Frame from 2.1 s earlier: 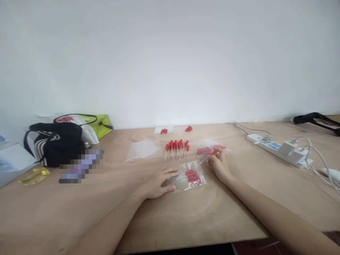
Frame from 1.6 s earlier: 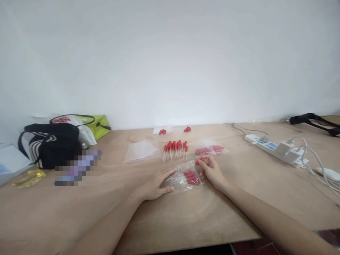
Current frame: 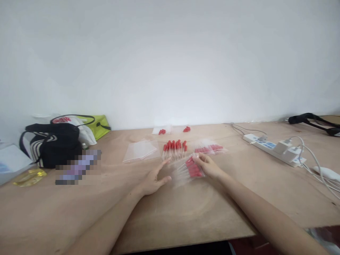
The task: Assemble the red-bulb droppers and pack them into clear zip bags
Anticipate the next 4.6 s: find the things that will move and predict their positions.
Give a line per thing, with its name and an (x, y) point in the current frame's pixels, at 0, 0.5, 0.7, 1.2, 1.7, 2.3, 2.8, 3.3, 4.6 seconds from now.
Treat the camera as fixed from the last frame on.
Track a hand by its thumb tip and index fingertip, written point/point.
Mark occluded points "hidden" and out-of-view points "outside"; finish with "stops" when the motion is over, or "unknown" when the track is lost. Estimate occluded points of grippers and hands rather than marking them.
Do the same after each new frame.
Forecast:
clear zip bag: (188, 171) (206, 148) (206, 149) stops
clear zip bag: (141, 150) (141, 150) (141, 150) (141, 150) (142, 150) (162, 161) (170, 194) (177, 179) (173, 177)
red-bulb dropper: hidden (185, 150) (185, 150) (185, 150) (183, 148) (203, 150) (200, 158) (200, 160) (183, 175)
left hand: (168, 177)/(169, 160) (151, 159)/(145, 151) (150, 156)/(145, 149) (146, 156)/(147, 158) (140, 155)/(142, 150) (158, 169)/(164, 170) (157, 171)/(164, 174) (177, 195)/(184, 179) (178, 187)/(181, 171)
right hand: (193, 157)/(195, 161) (208, 144)/(213, 141) (211, 147)/(221, 142) (186, 149)/(185, 147) (182, 144)/(182, 146) (200, 147)/(202, 145) (203, 153)/(208, 149) (203, 154)/(208, 152) (189, 177)/(190, 173)

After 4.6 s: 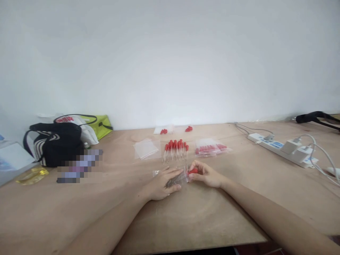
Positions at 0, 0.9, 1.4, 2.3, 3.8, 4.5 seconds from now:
clear zip bag: (174, 177) (181, 175) (183, 176) (182, 175) (183, 176) (185, 175)
red-bulb dropper: hidden (188, 151) (193, 154) (203, 161) (184, 177) (184, 177)
red-bulb dropper: hidden hidden hidden (186, 149) (187, 146) (199, 162)
left hand: (180, 188)/(183, 170) (172, 187)/(178, 179) (172, 188)/(178, 181) (173, 187)/(178, 175) (172, 189)/(179, 178) (172, 185)/(179, 171)

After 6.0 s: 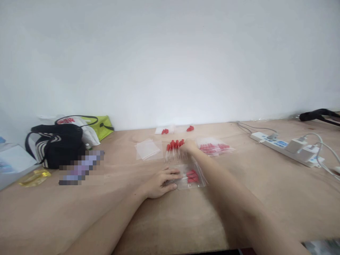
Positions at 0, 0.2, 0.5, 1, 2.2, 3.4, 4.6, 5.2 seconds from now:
red-bulb dropper: hidden (184, 147) (202, 146) (211, 157) (187, 171) (187, 171) hidden hidden
red-bulb dropper: hidden hidden hidden hidden (188, 150) (213, 158) (185, 170) hidden
left hand: (176, 187)/(184, 177) (176, 187)/(184, 177) (176, 187)/(184, 177) (177, 186)/(183, 174) (177, 186)/(184, 176) (176, 185)/(184, 175) (176, 185)/(182, 171) (176, 185)/(185, 176)

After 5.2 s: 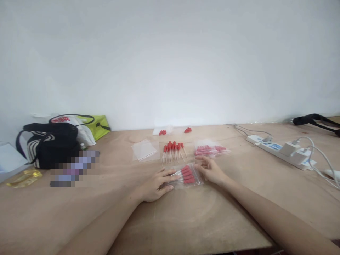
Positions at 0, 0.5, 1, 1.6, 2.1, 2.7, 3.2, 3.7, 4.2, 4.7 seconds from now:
clear zip bag: (185, 176) (188, 174) (203, 148) (209, 149) stops
clear zip bag: (144, 150) (144, 150) (144, 148) (144, 148) (145, 145) (182, 183) (175, 188) (167, 181) (167, 181) (168, 178)
red-bulb dropper: (184, 150) (184, 150) (184, 150) (184, 150) (183, 143) (211, 156) (210, 157) (200, 165) (194, 167) (183, 181)
left hand: (172, 187)/(181, 178) (170, 182)/(176, 167) (148, 156)/(147, 151) (144, 154)/(147, 155) (140, 149)/(143, 148) (164, 188)/(174, 181) (174, 199)/(184, 190) (184, 189)/(179, 172) (180, 191)/(180, 172) (183, 187)/(180, 169)
right hand: (194, 166)/(194, 160) (192, 161)/(197, 165) (202, 143)/(204, 143) (183, 148)/(184, 149) (182, 145)/(185, 136) (210, 158)/(215, 145) (208, 156)/(212, 146) (201, 158)/(209, 157) (197, 161)/(202, 161) (188, 182)/(190, 176)

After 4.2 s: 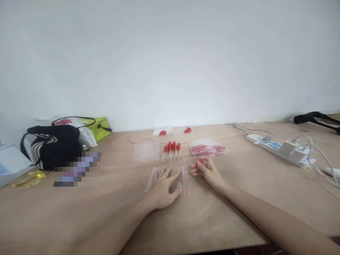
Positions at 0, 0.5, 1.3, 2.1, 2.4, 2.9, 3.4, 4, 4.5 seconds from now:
clear zip bag: (167, 181) (168, 178) (177, 175) (178, 178) (178, 178) (182, 177) stops
red-bulb dropper: (193, 166) (182, 181) (177, 178) (180, 180) stops
red-bulb dropper: hidden hidden (180, 150) (191, 150) (196, 149) (198, 163) (187, 171) (180, 177) (180, 177)
red-bulb dropper: hidden hidden hidden hidden (180, 152) (180, 152) (180, 152) (180, 152) (184, 145)
left hand: (181, 191)/(180, 172) (183, 187)/(180, 168) (174, 185)/(178, 172) (168, 187)/(175, 178) (170, 188)/(177, 178) (172, 188)/(177, 173) (172, 188)/(176, 169) (173, 189)/(170, 181) (171, 188)/(170, 182)
right hand: (197, 161)/(201, 161) (187, 182)/(190, 176) (188, 176)/(185, 173) unknown

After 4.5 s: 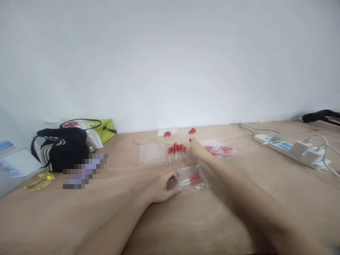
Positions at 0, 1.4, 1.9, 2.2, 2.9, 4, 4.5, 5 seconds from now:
red-bulb dropper: (191, 146) (189, 175) hidden hidden hidden hidden hidden hidden
red-bulb dropper: hidden (186, 152) (184, 151) (184, 151) (217, 162) (190, 176) hidden hidden
left hand: (180, 190)/(177, 184) (182, 189)/(184, 174) (181, 191)/(185, 179) (181, 191)/(185, 179) (181, 190)/(186, 181) (181, 190)/(184, 174) (180, 191)/(176, 184) (182, 192)/(182, 179)
right hand: (186, 146)/(187, 138) (200, 171)/(200, 177) (182, 147)/(184, 152) (183, 146)/(184, 149) (222, 152)/(223, 156) (200, 173)/(200, 167) (187, 151)/(186, 150) (184, 140)/(184, 142)

